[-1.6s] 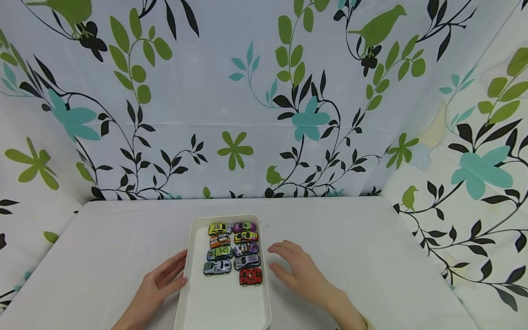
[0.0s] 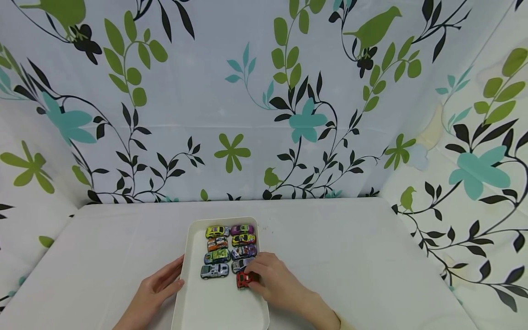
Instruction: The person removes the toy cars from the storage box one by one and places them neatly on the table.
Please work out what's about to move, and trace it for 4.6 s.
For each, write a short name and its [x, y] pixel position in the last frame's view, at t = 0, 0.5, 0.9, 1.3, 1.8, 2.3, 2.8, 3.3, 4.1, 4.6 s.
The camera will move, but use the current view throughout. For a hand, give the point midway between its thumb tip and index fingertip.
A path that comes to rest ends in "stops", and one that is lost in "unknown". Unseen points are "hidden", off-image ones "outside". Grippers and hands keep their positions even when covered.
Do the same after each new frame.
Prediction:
red toy car: [248, 279] [252, 264] [264, 251] [276, 245] [283, 244] [283, 241] [282, 237] stops
right hand: [243, 279] [248, 263] [260, 252] [270, 245] [278, 244] [279, 240] [278, 236] [279, 234] [282, 228] [267, 233]

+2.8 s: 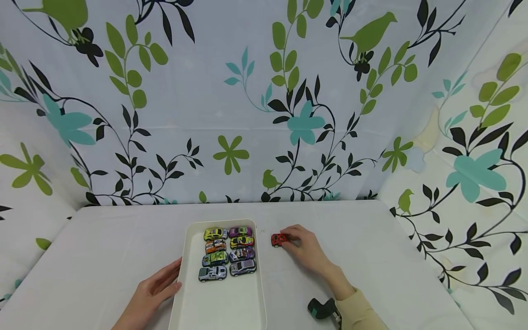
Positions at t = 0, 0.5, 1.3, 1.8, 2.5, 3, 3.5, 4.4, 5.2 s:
silver toy car: [243, 267] [243, 267] [243, 267] [243, 267] [243, 267] [243, 271] [243, 273] [242, 268] [255, 256]
right hand: [276, 239] [277, 236] [280, 230] [265, 235] [240, 264] [240, 271] [241, 272] [239, 268] [254, 256]

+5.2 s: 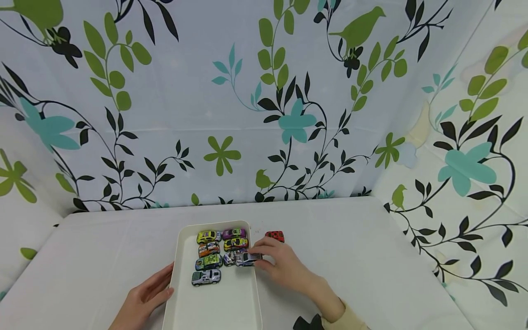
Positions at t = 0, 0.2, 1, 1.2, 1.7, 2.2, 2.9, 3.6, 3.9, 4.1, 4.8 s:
silver toy car: [248, 258] [256, 256] [266, 252] [269, 253] [273, 254] [276, 251] stops
right hand: [248, 258] [254, 255] [266, 250] [268, 251] [274, 252] [277, 251] [278, 247] [278, 246] [278, 241] [276, 238] [254, 245]

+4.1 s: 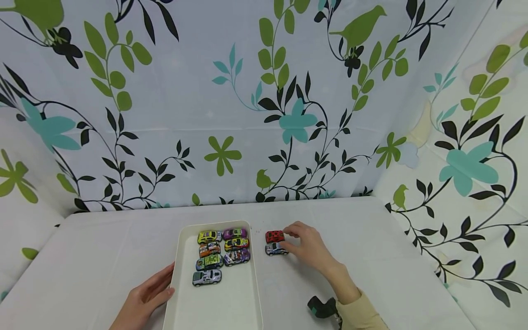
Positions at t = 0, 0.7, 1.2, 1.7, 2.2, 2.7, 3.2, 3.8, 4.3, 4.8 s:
white and purple toy car: [236, 258] [236, 258] [236, 258] [237, 259] [237, 264] [237, 265] [237, 264] [241, 260] [252, 261] [260, 259]
right hand: [276, 238] [254, 246] [233, 256] [230, 260] [231, 264] [232, 264] [230, 264] [236, 259] [247, 259] [256, 258]

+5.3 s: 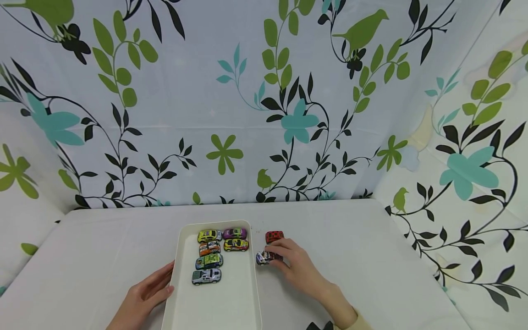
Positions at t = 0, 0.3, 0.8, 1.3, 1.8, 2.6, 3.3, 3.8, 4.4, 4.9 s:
right hand: [263, 255] [268, 256] [273, 259] [274, 259] [274, 258] [264, 251] [240, 242] [232, 245] stops

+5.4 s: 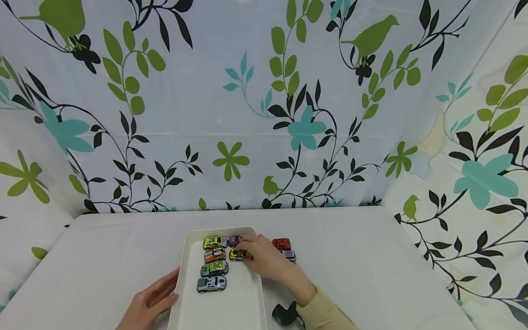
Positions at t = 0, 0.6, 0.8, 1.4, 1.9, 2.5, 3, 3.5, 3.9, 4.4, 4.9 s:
yellow toy car with black windows: [241, 255] [240, 254] [239, 255] [246, 248] [266, 244] [294, 235] [301, 240] [302, 240] [303, 242] [298, 243] [298, 243]
right hand: [236, 254] [234, 255] [234, 255] [243, 249] [262, 245] [289, 233] [297, 236] [297, 239] [298, 241] [285, 237] [271, 243]

